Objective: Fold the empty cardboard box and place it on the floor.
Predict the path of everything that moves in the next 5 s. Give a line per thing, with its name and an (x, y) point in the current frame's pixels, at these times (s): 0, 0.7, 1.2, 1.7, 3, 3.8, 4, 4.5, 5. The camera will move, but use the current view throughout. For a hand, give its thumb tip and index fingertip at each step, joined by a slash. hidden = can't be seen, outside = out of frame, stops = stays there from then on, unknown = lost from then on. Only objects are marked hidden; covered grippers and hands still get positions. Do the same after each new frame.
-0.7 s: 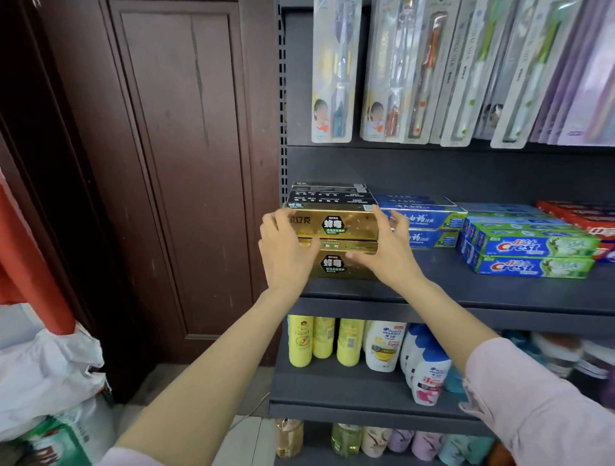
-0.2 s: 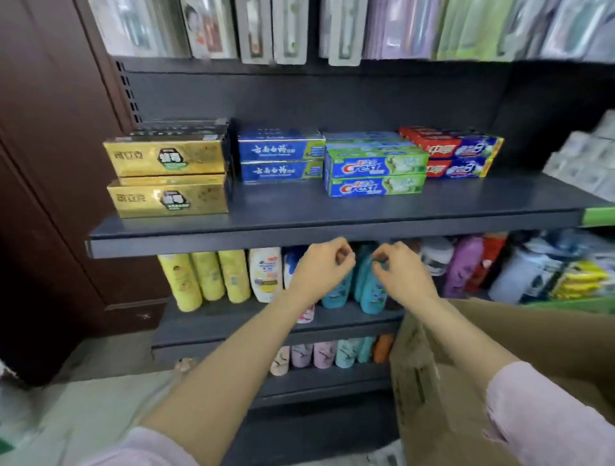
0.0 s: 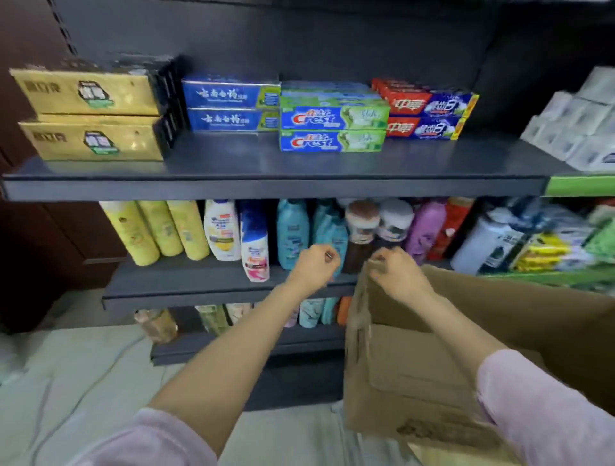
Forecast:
open brown cardboard box: (476, 360) (494, 363) (520, 377) (603, 431) outside outside outside outside outside
left hand: (338, 258)/(339, 265) (376, 314)/(374, 309) (463, 444)/(448, 421) outside outside outside outside outside outside
right hand: (373, 273)/(372, 260) (380, 333)/(370, 302) (495, 446)/(488, 436) outside outside outside outside outside outside

